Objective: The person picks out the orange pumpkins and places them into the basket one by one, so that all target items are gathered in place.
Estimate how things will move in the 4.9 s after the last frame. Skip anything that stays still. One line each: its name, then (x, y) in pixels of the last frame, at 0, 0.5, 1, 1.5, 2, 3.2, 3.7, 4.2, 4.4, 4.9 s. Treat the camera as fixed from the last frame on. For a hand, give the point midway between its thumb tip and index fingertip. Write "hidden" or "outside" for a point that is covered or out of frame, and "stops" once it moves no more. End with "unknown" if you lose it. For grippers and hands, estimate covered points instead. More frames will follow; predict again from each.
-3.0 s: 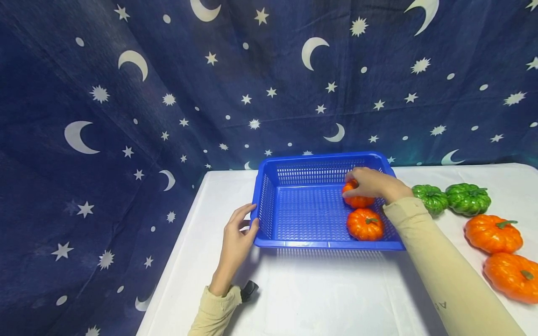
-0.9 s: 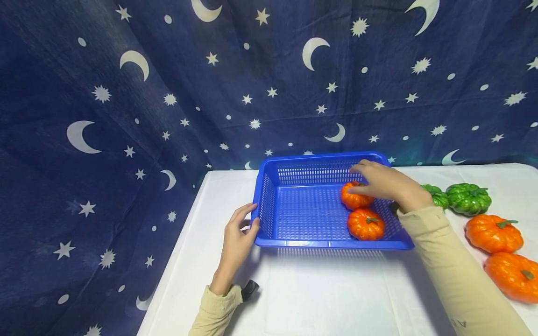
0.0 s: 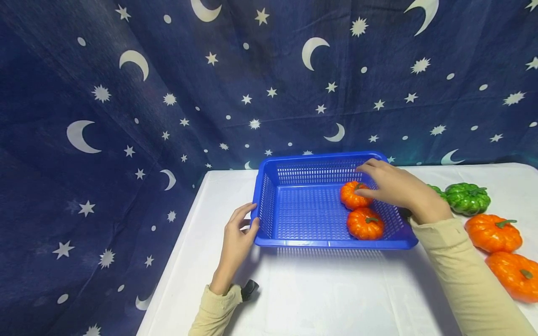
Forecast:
right hand: (359, 184) (365, 186) (370, 189) (378, 194) (388, 199) (408, 210) (420, 217) (433, 224) (438, 227) (450, 234)

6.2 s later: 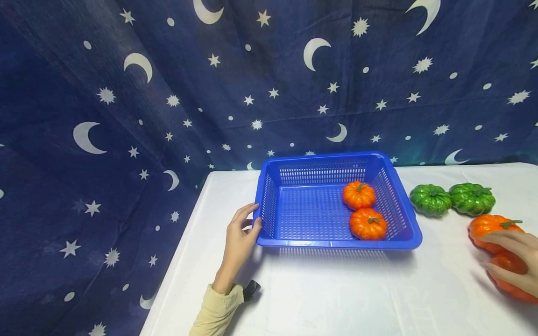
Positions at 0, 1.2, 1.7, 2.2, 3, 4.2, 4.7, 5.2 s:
small orange pumpkin: (514, 276) (514, 276) hidden hidden (507, 270) (478, 246) (467, 234) (454, 226)

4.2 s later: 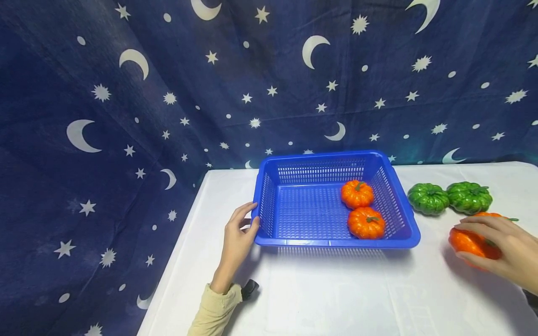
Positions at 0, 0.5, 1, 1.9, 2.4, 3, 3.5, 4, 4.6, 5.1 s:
small orange pumpkin: (476, 245) (464, 233) (452, 225) (436, 217) (428, 211) (415, 207) (404, 204) (392, 200) (377, 199) (368, 200)
right hand: (459, 246) (448, 235) (440, 229) (426, 221) (415, 216) (406, 212) (394, 209) (381, 204) (367, 205) (358, 206)

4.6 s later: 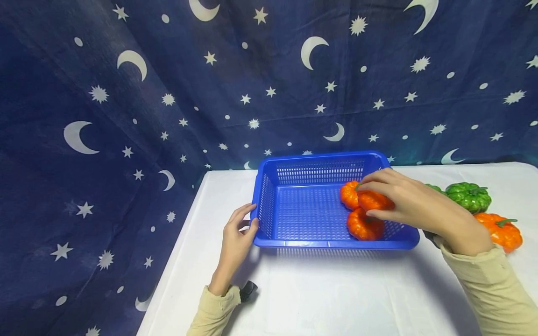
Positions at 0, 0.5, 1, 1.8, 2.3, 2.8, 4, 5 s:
small orange pumpkin: (377, 200) (367, 201) (357, 202) (344, 209) (337, 215) (334, 219) (329, 225) (329, 226)
right hand: (366, 206) (358, 207) (347, 208) (333, 215) (326, 220) (323, 223) (317, 228) (316, 230)

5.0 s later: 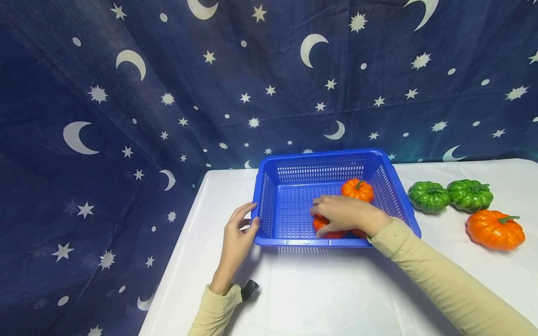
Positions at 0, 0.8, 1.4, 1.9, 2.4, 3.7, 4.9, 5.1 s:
right hand: (317, 229) (316, 228) (318, 222) (322, 217) (329, 211) (357, 203) (385, 201) (391, 201)

